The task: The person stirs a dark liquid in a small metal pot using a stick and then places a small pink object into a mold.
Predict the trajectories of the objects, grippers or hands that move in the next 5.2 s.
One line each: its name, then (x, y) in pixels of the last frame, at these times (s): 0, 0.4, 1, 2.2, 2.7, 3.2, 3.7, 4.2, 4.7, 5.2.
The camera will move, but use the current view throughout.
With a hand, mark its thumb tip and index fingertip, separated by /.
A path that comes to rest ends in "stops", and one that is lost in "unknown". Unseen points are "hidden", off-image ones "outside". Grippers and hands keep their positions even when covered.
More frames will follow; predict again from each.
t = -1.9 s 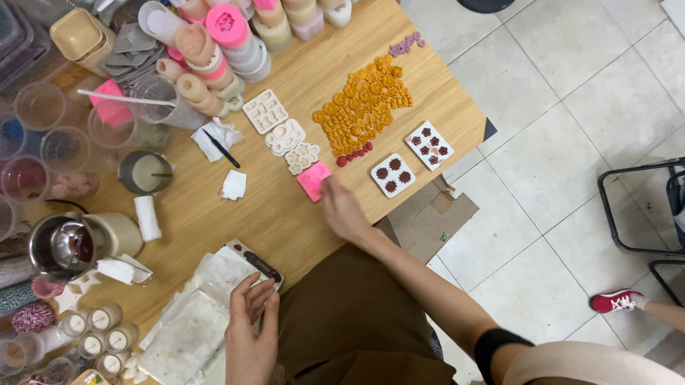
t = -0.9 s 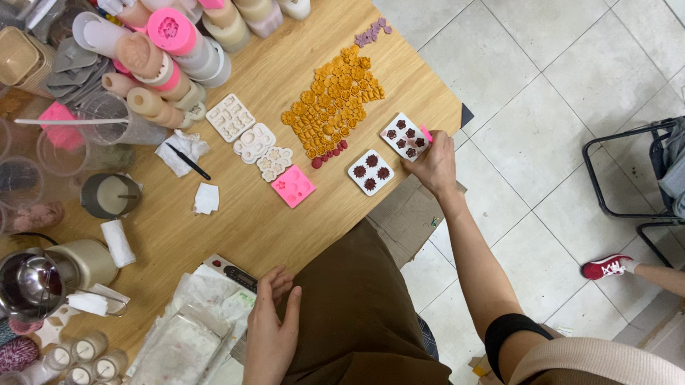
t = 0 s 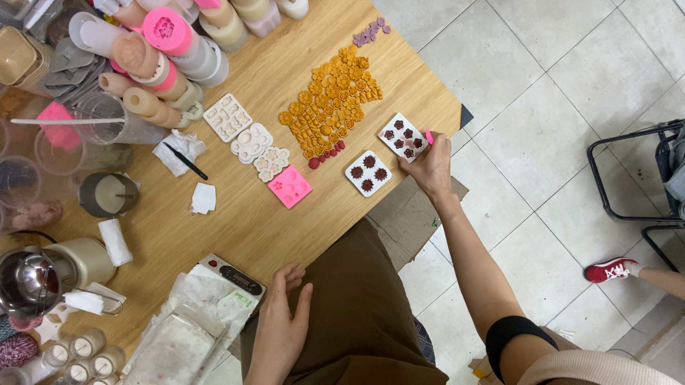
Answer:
small pink scraper: (429, 137) (418, 124) (434, 140) (418, 153) (415, 158) (420, 155) (414, 160) (406, 159) (405, 161) (394, 163)
white six-flower mold: (404, 138) (394, 127) (389, 121) stops
left hand: (307, 285)/(294, 266) (321, 265)/(308, 246) (326, 267)/(315, 248) (329, 271)/(320, 251) (329, 271)/(320, 251) (326, 271)/(316, 251) (328, 271)/(318, 252) (330, 272)/(319, 252) (341, 235)/(326, 213) (361, 214)/(333, 174)
right hand: (401, 159)/(427, 136) (392, 149)/(417, 124) (436, 145)/(439, 151) (426, 157)/(428, 160) (422, 161)/(424, 164) (425, 159)/(427, 160) (419, 164)/(421, 168) (412, 164)/(413, 169) (410, 165)/(413, 170) (401, 168)/(404, 169)

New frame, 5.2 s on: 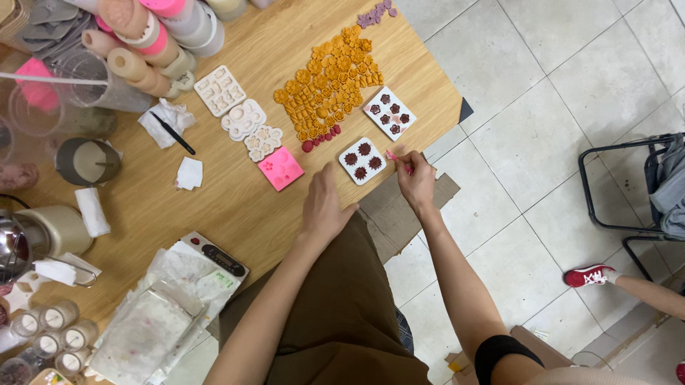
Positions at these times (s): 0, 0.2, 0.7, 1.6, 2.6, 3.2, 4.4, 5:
small pink scraper: (392, 156) (390, 157) (391, 158) (396, 155) (392, 156) (383, 136) outside outside
white four-flower mold: (362, 160) (363, 160) (364, 159) (352, 162) (343, 160) stops
left hand: (355, 206)/(329, 163) (372, 193)/(352, 136) (364, 185)/(352, 132) (351, 188)/(338, 134) (391, 198)/(380, 150) (394, 184)/(366, 121) outside outside
right hand: (399, 162)/(401, 163) (397, 161)/(401, 163) (398, 162)/(402, 163) (402, 158)/(407, 161) (396, 160)/(398, 164) (391, 141)/(392, 145) outside outside

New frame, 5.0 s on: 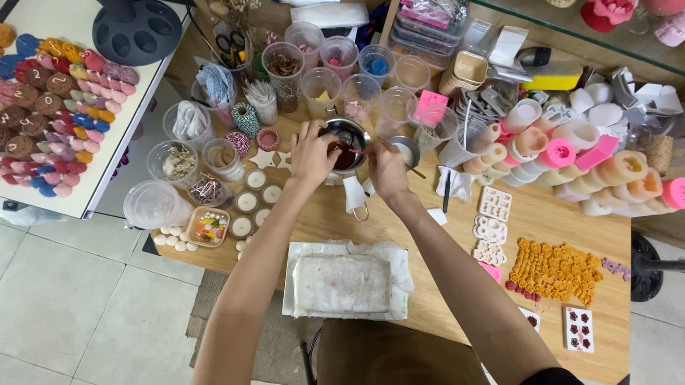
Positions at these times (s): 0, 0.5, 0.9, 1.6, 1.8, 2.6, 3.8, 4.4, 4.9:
small pink scraper: (358, 152) (359, 161) (364, 164) (395, 191) (419, 233) (533, 303) (562, 318) (550, 314) (576, 307)
white four-flower mold: (529, 322) (529, 322) (529, 322) (529, 322) (529, 322) (529, 322) (527, 312) (517, 308) (517, 308)
left hand: (333, 154)/(334, 142) (328, 150)/(330, 144) (322, 176)/(322, 170) (341, 193)/(344, 182) (389, 214)/(392, 202) (467, 284)/(462, 276) (522, 327)/(548, 286) (509, 324)/(543, 284) (525, 330)/(542, 285)
right hand: (373, 154)/(368, 151) (376, 167)/(363, 160) (381, 171)/(370, 164) (409, 206)/(404, 195) (431, 247)/(427, 236) (535, 310)/(531, 305) (566, 325)/(557, 323) (554, 321)/(546, 319) (582, 318)/(579, 314)

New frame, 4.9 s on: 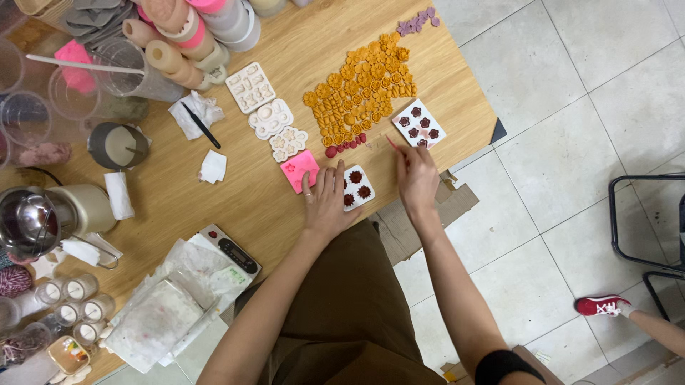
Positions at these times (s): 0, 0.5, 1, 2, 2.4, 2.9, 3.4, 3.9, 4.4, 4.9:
small pink scraper: (391, 143) (378, 140) (369, 150) (374, 157) (369, 133) (374, 141) (379, 149) (384, 157) (393, 153) (390, 161)
left hand: (360, 211)/(338, 161) (360, 201)/(337, 159) (360, 201)/(338, 161) (364, 203)/(344, 163) (364, 206)/(347, 166) (369, 208)/(354, 171) (369, 212)/(355, 176) (368, 212)/(355, 177) (404, 207)/(367, 173) (389, 202)/(363, 162)
right hand: (401, 151)/(399, 147) (388, 143)/(386, 141) (393, 150)/(378, 144) (386, 150)/(380, 148) (388, 128)/(379, 129) (393, 132)/(382, 131) (397, 131)/(391, 133) (409, 147)/(397, 144) (404, 162)/(402, 154) (398, 168)/(397, 160)

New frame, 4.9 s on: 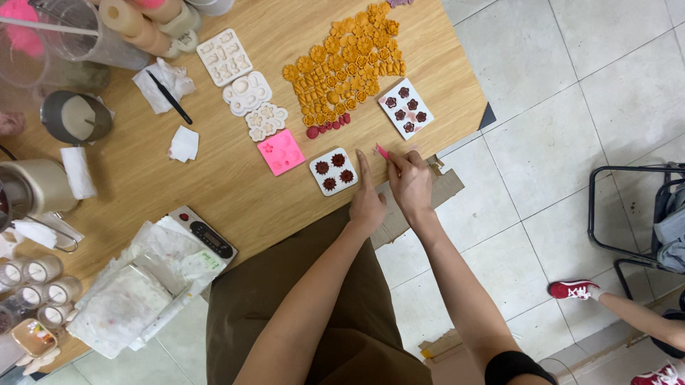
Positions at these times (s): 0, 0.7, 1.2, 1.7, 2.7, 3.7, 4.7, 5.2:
small pink scraper: (383, 153) (376, 154) (376, 156) (386, 136) outside outside outside outside
left hand: (381, 196)/(355, 152) (384, 192)/(362, 147) (382, 192)/(364, 143) (392, 184)/(372, 126) outside outside outside outside
right hand: (391, 161)/(391, 152) (383, 164)/(383, 154) (381, 161)/(382, 154) (392, 144)/(395, 138) outside outside outside outside

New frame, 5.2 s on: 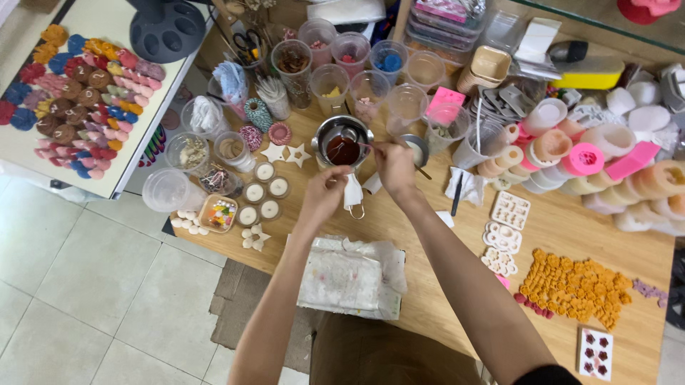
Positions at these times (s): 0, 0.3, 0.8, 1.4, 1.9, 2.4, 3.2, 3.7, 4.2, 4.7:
small pink scraper: (370, 148) (361, 148) (452, 193) (579, 351) (566, 365) (590, 381) (581, 370) (586, 374) (575, 368) (575, 368)
left hand: (343, 177)/(348, 169) (368, 208)/(370, 198) (405, 240)/(405, 232) (472, 320)/(472, 310) (492, 343)/(488, 332) (506, 360)/(502, 346) (505, 363)/(500, 348) (502, 361)/(498, 347) stops
right hand: (377, 150)/(372, 143) (377, 157)/(368, 147) (463, 209)/(457, 202) (583, 363)/(586, 359) (575, 381)/(575, 369) outside (581, 380)/(579, 384) (584, 381)/outside (577, 378)/(576, 383) (577, 377)/(576, 384)

